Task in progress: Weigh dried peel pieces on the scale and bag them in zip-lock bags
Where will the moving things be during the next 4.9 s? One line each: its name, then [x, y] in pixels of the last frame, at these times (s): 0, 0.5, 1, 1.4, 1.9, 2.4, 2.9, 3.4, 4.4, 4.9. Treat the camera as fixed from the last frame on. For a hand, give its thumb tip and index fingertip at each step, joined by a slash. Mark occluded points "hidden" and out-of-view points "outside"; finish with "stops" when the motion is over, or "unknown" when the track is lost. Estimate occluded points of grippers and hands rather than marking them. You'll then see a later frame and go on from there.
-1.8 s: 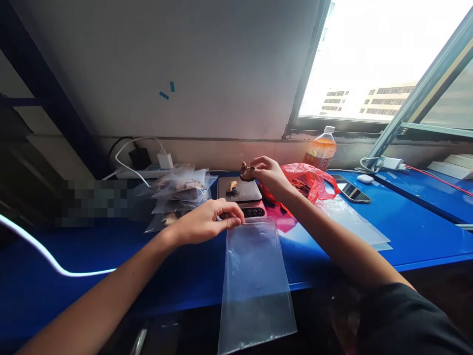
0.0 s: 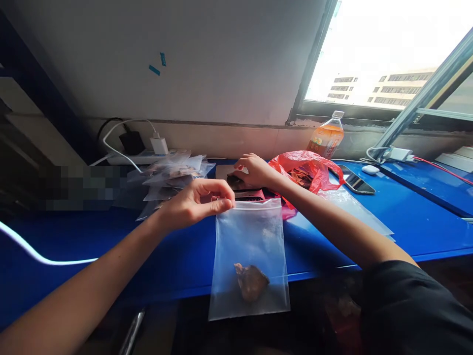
clear zip-lock bag: [250, 258] [248, 253] [251, 250] [262, 254] [247, 230] [257, 244] [257, 245] [236, 220] [151, 171] [149, 151]
large dried peel piece: [251, 282] [248, 270] [250, 267] [258, 279] [246, 255] [259, 269] [259, 269] [236, 250] [144, 182] [149, 170]
dried peel piece: [235, 179] [272, 227] [282, 241] [251, 191] [242, 232] [255, 243] [257, 243] [234, 227] [171, 173] [155, 158]
left hand: [237, 205]/[228, 210] [234, 196]/[230, 201] [235, 198]/[231, 201] [243, 198]/[238, 202] [229, 186]/[230, 183] [232, 193]/[230, 193] [240, 195]/[239, 201] [210, 174]/[212, 183] [169, 146]/[164, 142] [152, 124]/[152, 120]
right hand: [235, 171]/[234, 173] [264, 171]/[257, 174] [283, 248]/[274, 233] [258, 183]/[259, 188] [265, 185]/[265, 184] [246, 196]/[231, 182] [249, 197]/[246, 191] [257, 179]/[264, 172] unknown

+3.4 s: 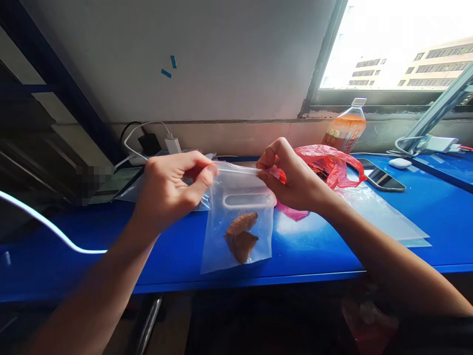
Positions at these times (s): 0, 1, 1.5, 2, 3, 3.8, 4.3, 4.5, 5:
clear zip-lock bag: [239, 217] [161, 177] [157, 156] [160, 159] [168, 166] stops
large dried peel piece: [242, 247] [160, 179] [165, 168] hidden hidden hidden hidden hidden hidden
dried peel piece: [242, 224] [183, 170] [168, 157] hidden hidden hidden hidden hidden hidden
curled dried peel piece: hidden hidden hidden [318, 157] [235, 174] [241, 157] [247, 168] stops
left hand: [216, 171]/[218, 179] [181, 145]/[176, 141] [164, 125]/[165, 121] unknown

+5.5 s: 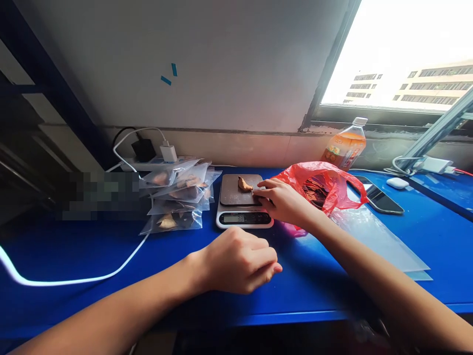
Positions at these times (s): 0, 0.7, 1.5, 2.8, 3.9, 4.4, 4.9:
dried peel piece: hidden hidden hidden [308, 171] [257, 208] [232, 188] [237, 192]
left hand: [278, 266]/[269, 270] [283, 282]/[266, 286] [285, 288]/[267, 289] [272, 268]/[266, 274] [267, 213]/[259, 215] [226, 184]/[227, 184] [236, 190]/[238, 192]
right hand: [263, 199]/[257, 203] [255, 204]/[255, 211] [313, 185]/[320, 192] [307, 177]/[307, 170] [261, 218]/[256, 212] [304, 190]/[306, 198] [300, 207]/[303, 212]

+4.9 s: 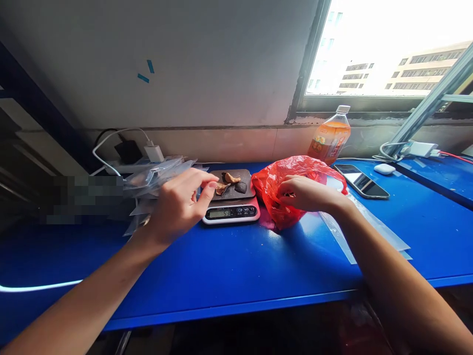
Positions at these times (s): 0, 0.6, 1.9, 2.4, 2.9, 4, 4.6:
small dried peel piece: hidden hidden [289, 185] [292, 180] [252, 165] [237, 174] [237, 174]
left hand: [213, 184]/[217, 185] [215, 190]/[223, 189] [228, 205]/[234, 208] [224, 203]/[230, 206] [216, 199]/[221, 203] [218, 202]/[224, 204] [214, 199]/[221, 203]
right hand: [285, 197]/[288, 202] [283, 197]/[288, 200] [294, 204]/[300, 205] [296, 180]/[298, 182] [253, 170]/[248, 168] [364, 196]/[352, 193] [343, 192]/[340, 192]

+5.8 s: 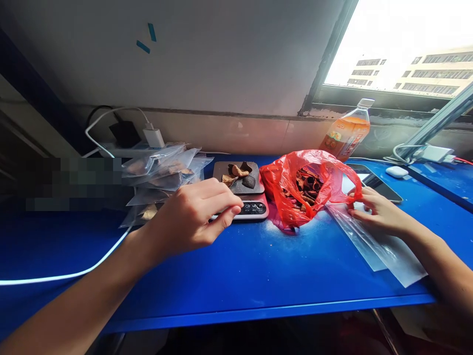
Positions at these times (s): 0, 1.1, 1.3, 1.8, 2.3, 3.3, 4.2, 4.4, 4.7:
clear zip-lock bag: [388, 247] [338, 255] [261, 261] [239, 234] [219, 248] [239, 287] [257, 309] [257, 304] [256, 305]
small dried peel piece: [246, 168] [246, 168] [246, 168] [246, 168] [246, 168] [244, 167] [270, 196] [264, 205] [259, 225]
left hand: [236, 208]/[240, 213] [231, 215]/[248, 209] [237, 219]/[254, 205] [226, 210]/[240, 218] [212, 202]/[216, 210] [221, 225]/[226, 234] [242, 243]/[246, 251] [239, 240]/[245, 248] [243, 242]/[248, 251]
right hand: [350, 210]/[345, 212] [328, 220]/[320, 212] [251, 222]/[239, 221] [245, 210]/[244, 207] [266, 227]/[276, 228] [245, 164]/[245, 164] [282, 197]/[270, 194] [276, 205]/[263, 200] [268, 219]/[256, 219]

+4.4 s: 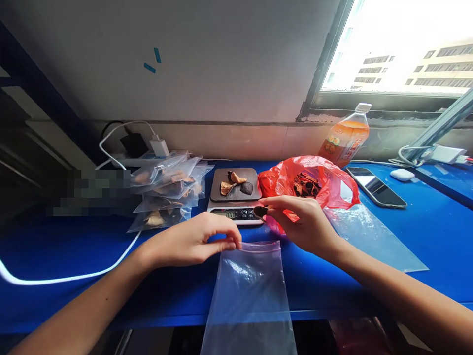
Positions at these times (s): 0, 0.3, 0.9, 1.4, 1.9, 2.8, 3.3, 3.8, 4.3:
clear zip-lock bag: [249, 308] [247, 309] [241, 322] [233, 318] [227, 311] [219, 292] [218, 306] [221, 285] [219, 264]
curled dried peel piece: [236, 177] [236, 177] [236, 177] [236, 177] [236, 177] [236, 177] [231, 179] [237, 209] [229, 255]
dark dried peel piece: [247, 187] [247, 187] [247, 187] [248, 192] [247, 211] [225, 341] [227, 337] [229, 333] [220, 312]
dried peel piece: [226, 187] [226, 187] [226, 187] [226, 187] [226, 187] [235, 212] [227, 311] [230, 294] [224, 280]
small dried peel piece: [260, 211] [255, 231] [242, 314] [239, 306] [236, 297] [221, 288] [214, 319] [218, 302] [206, 280]
left hand: [234, 246]/[239, 254] [237, 248]/[241, 256] [232, 259]/[234, 270] [228, 250]/[231, 258] [224, 243]/[230, 252] [207, 229]/[212, 237] [214, 232]/[217, 238] [211, 219]/[215, 225] [214, 201]/[218, 196]
right hand: [270, 212]/[257, 207] [260, 226]/[250, 226] [249, 204]/[241, 189] [248, 200]/[240, 191] [247, 218]/[237, 211] [235, 206]/[224, 206] [234, 181]/[233, 183] [247, 206]/[250, 223] [257, 219]/[260, 219]

